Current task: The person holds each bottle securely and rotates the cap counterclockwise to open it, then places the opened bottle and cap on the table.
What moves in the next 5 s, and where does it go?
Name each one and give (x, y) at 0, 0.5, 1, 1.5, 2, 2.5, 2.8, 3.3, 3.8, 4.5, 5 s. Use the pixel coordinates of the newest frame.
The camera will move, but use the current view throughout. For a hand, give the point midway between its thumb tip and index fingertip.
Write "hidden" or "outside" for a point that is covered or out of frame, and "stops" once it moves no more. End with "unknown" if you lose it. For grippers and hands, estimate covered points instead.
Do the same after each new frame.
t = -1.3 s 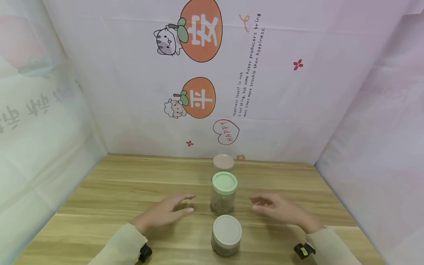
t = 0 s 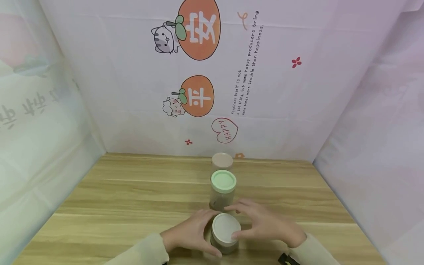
right hand: (233, 222) (226, 228) (223, 230) (223, 230) (226, 236) (221, 237) (224, 226) (229, 225) (227, 229) (226, 233) (225, 234)

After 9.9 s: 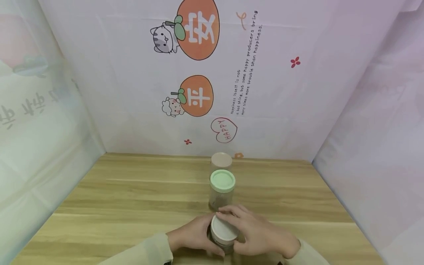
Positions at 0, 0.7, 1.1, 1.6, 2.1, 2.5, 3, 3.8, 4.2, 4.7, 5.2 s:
light gray screw cap: (225, 228) (225, 228) (225, 228) (225, 228) (225, 227) (227, 222) (234, 220) (250, 217) (254, 221) (257, 225) (257, 230)
right hand: (230, 227) (223, 230) (219, 230) (220, 229) (221, 227) (222, 222) (230, 219) (246, 217) (254, 220) (259, 226) (261, 231)

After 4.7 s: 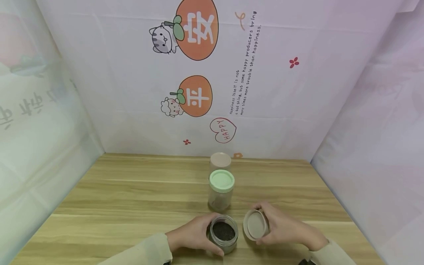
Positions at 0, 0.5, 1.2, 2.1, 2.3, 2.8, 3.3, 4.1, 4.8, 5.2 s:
light gray screw cap: (256, 225) (256, 230) (260, 235) stops
left hand: (230, 235) (230, 235) (231, 235) (230, 235) (230, 234) (224, 227) (216, 206) (224, 187) (229, 185) (229, 185)
right hand: (258, 226) (260, 230) (263, 234) (260, 235) (259, 233) (256, 226) (255, 216) (252, 209) (241, 189) (227, 182)

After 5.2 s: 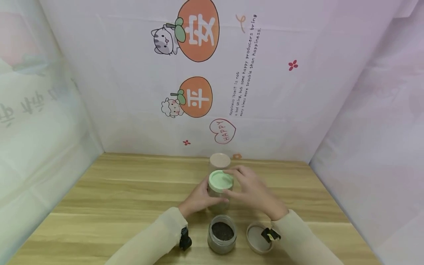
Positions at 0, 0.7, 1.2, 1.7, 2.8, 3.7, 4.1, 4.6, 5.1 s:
right hand: (227, 182) (217, 179) (216, 183) (218, 184) (216, 184) (221, 181) stops

